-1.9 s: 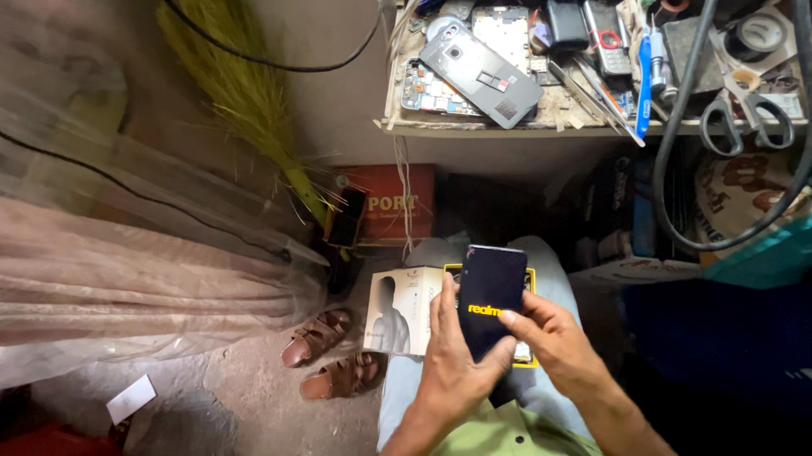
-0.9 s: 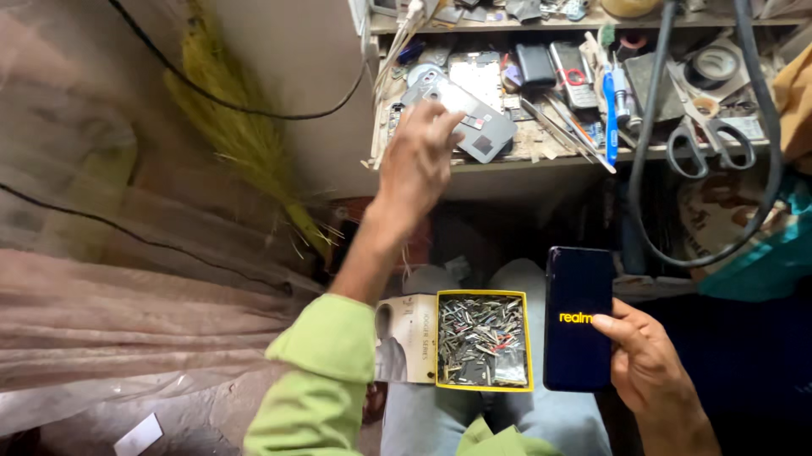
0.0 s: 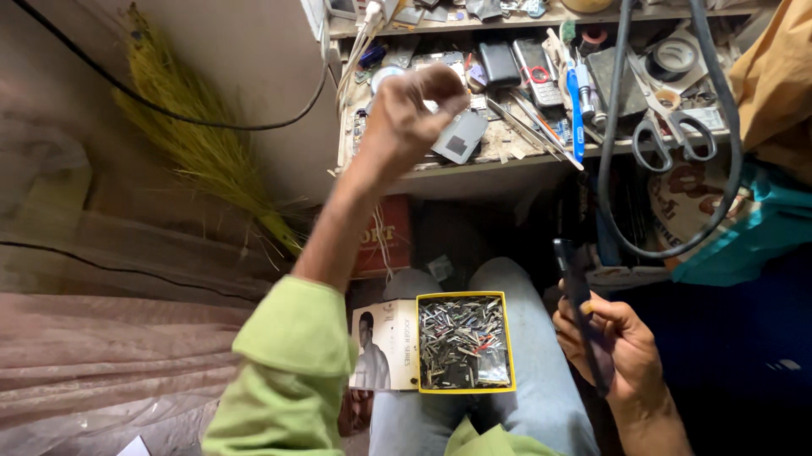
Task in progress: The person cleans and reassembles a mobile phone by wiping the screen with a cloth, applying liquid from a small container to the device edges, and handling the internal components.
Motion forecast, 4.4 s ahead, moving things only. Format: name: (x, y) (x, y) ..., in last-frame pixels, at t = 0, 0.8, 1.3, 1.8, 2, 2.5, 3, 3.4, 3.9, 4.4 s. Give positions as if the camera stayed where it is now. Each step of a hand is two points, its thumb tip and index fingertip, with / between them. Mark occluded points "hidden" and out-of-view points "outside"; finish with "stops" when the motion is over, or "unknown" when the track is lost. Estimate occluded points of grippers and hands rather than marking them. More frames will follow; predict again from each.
black realme smartphone: (581, 317) (567, 320) (549, 322) (541, 333) (536, 336) (528, 345) (517, 349) (493, 345) (460, 332) (448, 340)
left hand: (464, 100)/(468, 105) (525, 273)/(527, 271) (503, 279)/(501, 266) (476, 295)/(492, 263) (471, 300)/(490, 268) (477, 306)/(484, 281) (469, 314)/(471, 286) (458, 320)/(463, 300) (432, 333)/(442, 329) (443, 356)/(425, 307)
right hand: (595, 299)/(565, 289) (587, 307)/(550, 285) (568, 319)/(549, 290) (557, 324)/(529, 301) (552, 327)/(526, 305) (544, 335)/(517, 314) (531, 337)/(500, 316) (509, 338)/(491, 312) (498, 353)/(474, 342) (471, 368)/(464, 334)

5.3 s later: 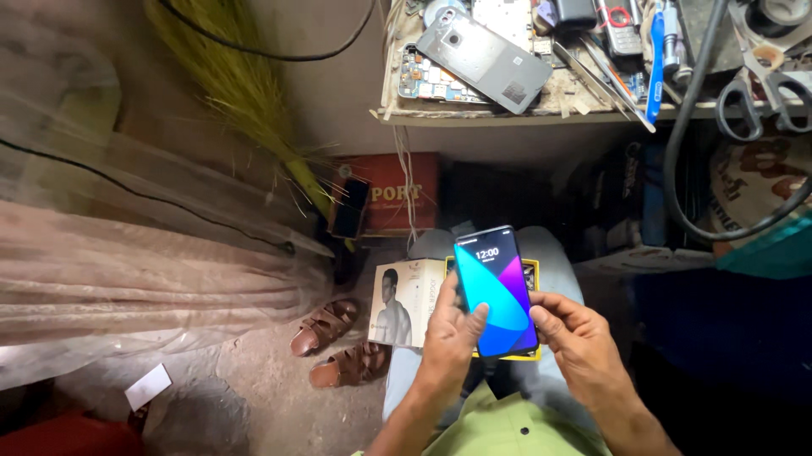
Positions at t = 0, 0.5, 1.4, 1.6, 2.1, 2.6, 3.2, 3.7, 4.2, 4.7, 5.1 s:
black realme smartphone: (496, 291) (487, 295) (487, 299) (488, 299) (486, 301) (486, 303) (485, 302) (487, 304) (441, 300) (347, 327) (350, 290)
left hand: (481, 304)/(475, 270) (445, 284)/(478, 276) (449, 289)/(449, 253) (450, 289)/(453, 253) (450, 288)/(452, 252) (450, 287)/(453, 251) (451, 287)/(455, 253) (455, 287)/(457, 250) (399, 280)/(416, 246) (310, 313)/(348, 286) (287, 313)/(304, 267)
right hand: (537, 314)/(522, 300) (524, 320)/(523, 286) (522, 322)/(517, 291) (521, 322)/(516, 290) (518, 323)/(516, 292) (520, 323)/(519, 292) (518, 325)/(514, 292) (522, 325)/(521, 294) (468, 329)/(468, 289) (372, 350)/(353, 311) (380, 297)/(370, 264)

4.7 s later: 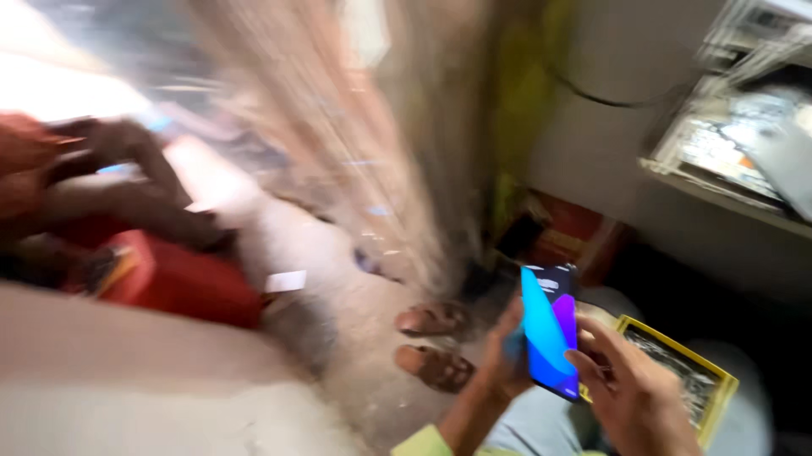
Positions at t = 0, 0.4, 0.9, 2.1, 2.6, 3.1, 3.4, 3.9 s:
black realme smartphone: (551, 329) (554, 303) (599, 320) (690, 389) outside outside outside outside
yellow earphone box of small parts with flip lid: (672, 374) (672, 374) (672, 374) (672, 374) (672, 374) (641, 426) (674, 423) (678, 428)
left hand: (517, 299)/(559, 299) (515, 286)/(538, 261) (561, 296)/(591, 277) (662, 350)/(675, 325) (652, 378)/(671, 364) (525, 349)/(515, 340) (561, 350)/(554, 318) (662, 434)/(634, 368)
right hand: (573, 361)/(580, 320) (562, 328)/(572, 295) (583, 340)/(605, 305) (722, 433)/(727, 399) outside outside outside outside

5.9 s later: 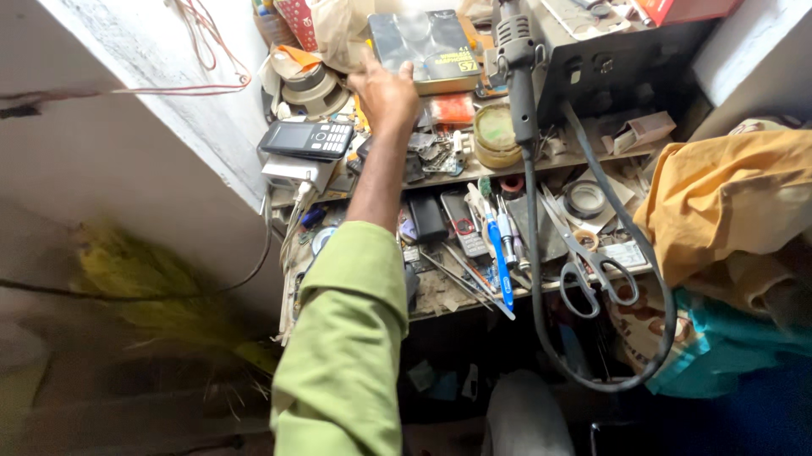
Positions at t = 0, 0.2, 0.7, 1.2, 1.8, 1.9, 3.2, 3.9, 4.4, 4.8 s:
black realme smartphone: hidden hidden (468, 422) (394, 448) outside outside outside outside outside (415, 451)
yellow earphone box of small parts with flip lid: (425, 51) (407, 110) (407, 110) (407, 110) (407, 110) (407, 110) (407, 110) (407, 110) (407, 110) hidden
small glue tube with silver nozzle: (506, 236) (506, 236) (506, 236) (506, 236) (506, 236) (506, 236) (506, 236) (537, 230) (549, 210) (558, 334)
metal tweezers: (450, 275) (450, 275) (450, 275) (450, 275) (462, 275) (463, 273) (533, 225) hidden hidden (512, 247)
left hand: (407, 66)/(361, 49) (397, 63)/(359, 39) (441, 452)/(414, 403) (382, 445)/(423, 405) outside/(388, 428) outside/(386, 427) outside/(407, 414) outside/(420, 412) outside/(423, 418) (367, 422)/(436, 402)
right hand: (606, 439)/(587, 424) (599, 439)/(581, 424) (494, 435)/(495, 406) outside/(459, 431) (493, 295)/(498, 284) (484, 292)/(492, 279) (556, 244)/(557, 231) (534, 249)/(537, 233) (557, 227)/(563, 216) (570, 356)/(547, 333)

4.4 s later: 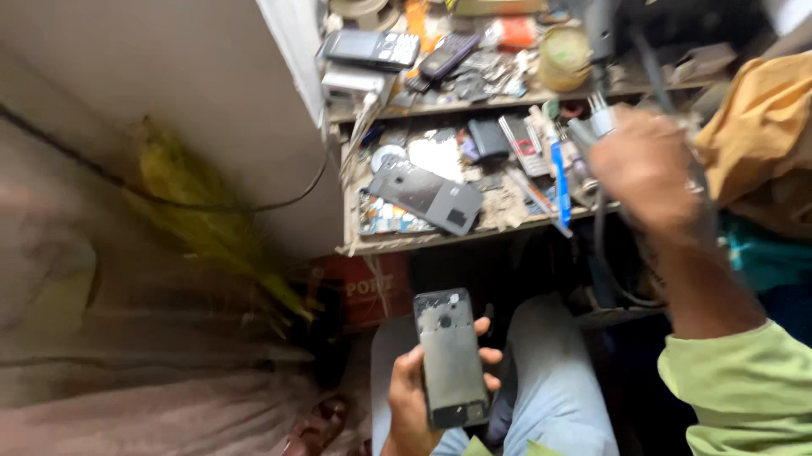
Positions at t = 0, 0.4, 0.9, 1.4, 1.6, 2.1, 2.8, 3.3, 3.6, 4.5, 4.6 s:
black realme smartphone: (450, 358) (463, 343) (460, 329) (452, 337) (451, 329) (460, 344) (448, 335) (446, 330) (444, 329) stops
small glue tube with silver nozzle: (603, 120) (619, 232) (471, 366) (489, 352) (479, 362) (500, 344) (585, 359) (460, 381) (485, 377) (496, 435) (507, 397)
left hand: (417, 347)/(468, 317) (416, 319)/(483, 301) (425, 325)/(473, 300) (414, 324)/(469, 302) (419, 328)/(463, 299) (438, 336)/(468, 306) (404, 318)/(465, 292) (413, 319)/(461, 296) (410, 316)/(456, 292) (396, 316)/(446, 288) (394, 317)/(453, 292)
right hand: (606, 141)/(612, 130) (623, 257)/(598, 237) (455, 360)/(454, 339) (466, 356)/(463, 352) (458, 365)/(457, 347) (483, 359)/(488, 369) (551, 373)/(547, 357) (462, 398)/(460, 393) (467, 390)/(460, 379) (479, 444)/(495, 448) (486, 414)/(486, 405)

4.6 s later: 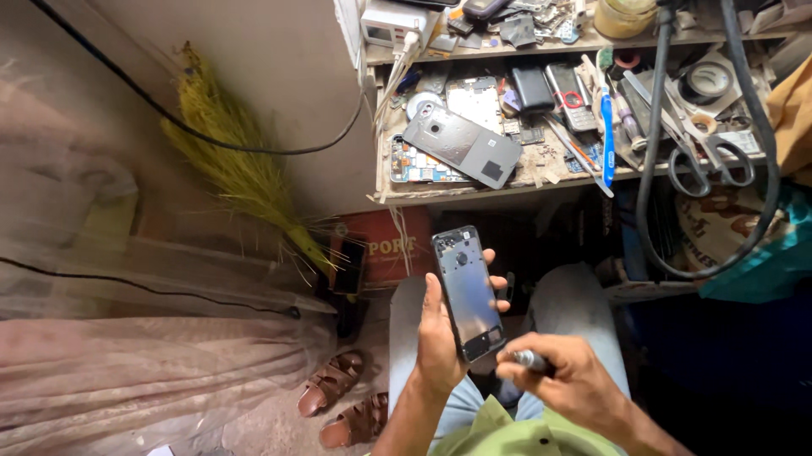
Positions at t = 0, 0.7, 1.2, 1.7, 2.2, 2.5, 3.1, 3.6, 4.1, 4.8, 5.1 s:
black realme smartphone: (468, 293) (487, 309) (469, 319) (465, 318) (464, 313) (485, 303) (495, 312) (490, 318) (486, 310) (476, 302) (476, 300)
small glue tube with silver nozzle: (530, 361) (531, 288) (620, 221) (607, 175) (617, 179) (565, 266) (537, 307) (538, 310) (509, 315) (490, 308) (499, 311)
left hand: (425, 273)/(485, 254) (457, 288)/(501, 279) (456, 308)/(484, 287) (457, 309)/(469, 290) (462, 307)/(436, 266) (487, 299)/(492, 280) (492, 301)/(499, 298) (491, 306)/(495, 299) (484, 332)/(497, 316) (474, 329)/(488, 309) (474, 329)/(489, 306)
right hand: (506, 375)/(507, 368) (509, 284)/(516, 278) (631, 236)/(623, 221) (590, 174)/(600, 157) (602, 181)/(610, 163) (583, 275)/(574, 257) (541, 314)/(532, 299) (536, 317)/(532, 299) (507, 325)/(502, 302) (489, 306)/(497, 307) (493, 324)/(496, 294)

